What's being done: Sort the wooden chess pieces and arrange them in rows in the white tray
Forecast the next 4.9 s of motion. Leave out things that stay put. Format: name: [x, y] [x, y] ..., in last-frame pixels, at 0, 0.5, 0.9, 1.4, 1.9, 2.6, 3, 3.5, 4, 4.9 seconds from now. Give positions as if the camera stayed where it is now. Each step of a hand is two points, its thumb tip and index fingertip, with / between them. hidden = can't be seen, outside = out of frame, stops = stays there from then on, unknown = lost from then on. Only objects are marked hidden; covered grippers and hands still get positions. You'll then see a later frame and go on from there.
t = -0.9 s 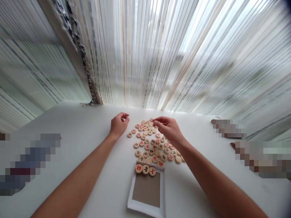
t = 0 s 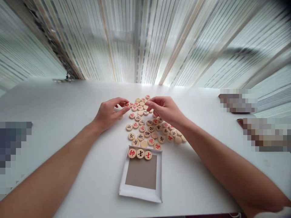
round wooden chess piece with red 士 character: [127, 105] [138, 113] stops
left hand: [131, 110]/[129, 105] [144, 118]/[141, 112] [141, 115]/[141, 111] [143, 117]/[142, 111] [141, 116]/[143, 110] [143, 118]/[144, 108] [143, 118]/[143, 109] [144, 120]/[146, 112] [144, 120]/[144, 112] [142, 118]/[143, 111]
right hand: [143, 103]/[146, 109] [137, 112]/[140, 118] [138, 112]/[138, 114] [138, 114]/[139, 116] [138, 113]/[139, 116] [139, 113]/[138, 113] [137, 118]/[137, 113] [137, 117]/[139, 118] [138, 116]/[134, 116] [138, 117]/[134, 115]

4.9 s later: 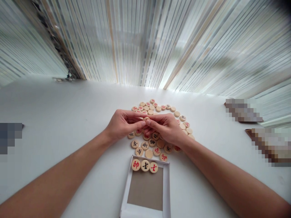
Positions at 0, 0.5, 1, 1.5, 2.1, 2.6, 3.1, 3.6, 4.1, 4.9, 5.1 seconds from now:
left hand: [148, 124]/[149, 115] [148, 121]/[147, 113] [148, 121]/[146, 113] [147, 121]/[146, 112] [148, 122]/[146, 112] [147, 118]/[147, 114] [148, 125]/[148, 113] [150, 127]/[151, 118] [149, 127]/[149, 115] [149, 123]/[150, 115] [148, 122]/[149, 115]
right hand: [144, 123]/[138, 119] [146, 117]/[142, 115] [145, 120]/[144, 114] [145, 119]/[142, 114] [145, 118]/[142, 112] [146, 119]/[144, 114] [146, 118]/[145, 120] [143, 121]/[148, 125] [144, 123]/[145, 121] [145, 127]/[146, 121] [145, 128]/[145, 120]

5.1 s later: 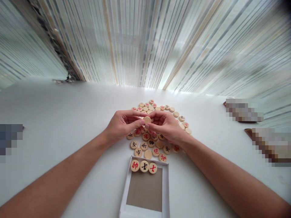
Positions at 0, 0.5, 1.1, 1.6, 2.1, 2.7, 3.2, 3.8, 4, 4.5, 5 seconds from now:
round wooden chess piece with red 士 character: [147, 121] [146, 120] [146, 118] [144, 119] [145, 118] [157, 122] [159, 173] hidden hidden hidden hidden
left hand: [147, 123]/[148, 117] [149, 124]/[147, 117] [147, 121]/[146, 117] [147, 122]/[143, 116] [145, 121]/[143, 117] [143, 122]/[145, 123] [156, 140]/[157, 141] [155, 143]/[157, 143] [152, 137]/[156, 139] [116, 92]/[124, 97] [120, 62]/[128, 68]
right hand: [144, 129]/[145, 122] [146, 118]/[147, 123] [145, 119]/[143, 116] [144, 121]/[142, 114] [144, 125]/[143, 119] [153, 131]/[155, 124] [161, 177]/[159, 174] [155, 174]/[153, 167] [156, 177]/[154, 166] [162, 134]/[160, 130] [168, 165]/[167, 166]

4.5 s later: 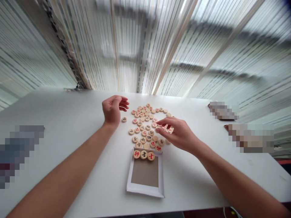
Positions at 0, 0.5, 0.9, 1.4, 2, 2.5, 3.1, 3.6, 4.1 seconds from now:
round wooden chess piece with red character: [158, 148] [158, 148] [158, 148] [158, 148] [158, 148] [158, 148] [157, 147] [155, 140] [156, 141]
left hand: [121, 98]/[127, 101] [125, 77]/[131, 81] [131, 110]/[134, 115] [130, 123]/[133, 128] [131, 122]/[134, 126] [130, 120]/[134, 125] [130, 121]/[133, 125] [132, 123]/[134, 127] [134, 123]/[135, 127]
right hand: [157, 129]/[156, 126] [163, 152]/[162, 153] [156, 151]/[156, 155] [158, 147]/[155, 148] [150, 158]/[150, 157] [160, 141]/[159, 144] [159, 147]/[154, 148] [162, 144]/[150, 146] [161, 141]/[152, 139]

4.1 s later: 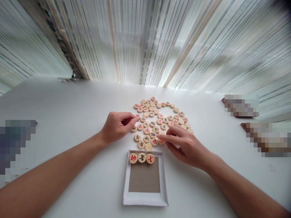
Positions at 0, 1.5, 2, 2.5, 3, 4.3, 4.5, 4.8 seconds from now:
left hand: [136, 120]/[137, 125] [132, 94]/[134, 96] [125, 90]/[130, 93] [126, 108]/[129, 109] [135, 115]/[138, 118] [132, 113]/[135, 116] [132, 113]/[136, 116] [134, 114]/[137, 117]
right hand: [167, 141]/[156, 139] [183, 117]/[179, 113] [190, 110]/[186, 109] [190, 113]/[186, 111] [171, 132]/[167, 132] [171, 132]/[169, 134] [169, 134]/[166, 133] [166, 135]/[162, 132]

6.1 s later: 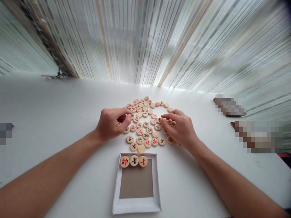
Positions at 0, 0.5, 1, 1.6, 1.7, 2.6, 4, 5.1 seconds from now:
round wooden chess piece with black character: [157, 127] [157, 127] [142, 120] [144, 119] [144, 119] [144, 117] [146, 120] [144, 118]
left hand: [129, 115]/[132, 119] [129, 115]/[131, 119] [138, 116]/[140, 116] [145, 120]/[147, 116] [145, 121]/[147, 115] [147, 121]/[148, 114] [146, 124]/[149, 115] [142, 121]/[144, 116]
right hand: [162, 119]/[160, 118] [145, 124]/[146, 124] [139, 123]/[145, 121] [142, 120]/[145, 118] [141, 121]/[145, 118] [144, 117]/[142, 112] [141, 126]/[145, 120] [145, 123]/[144, 116]

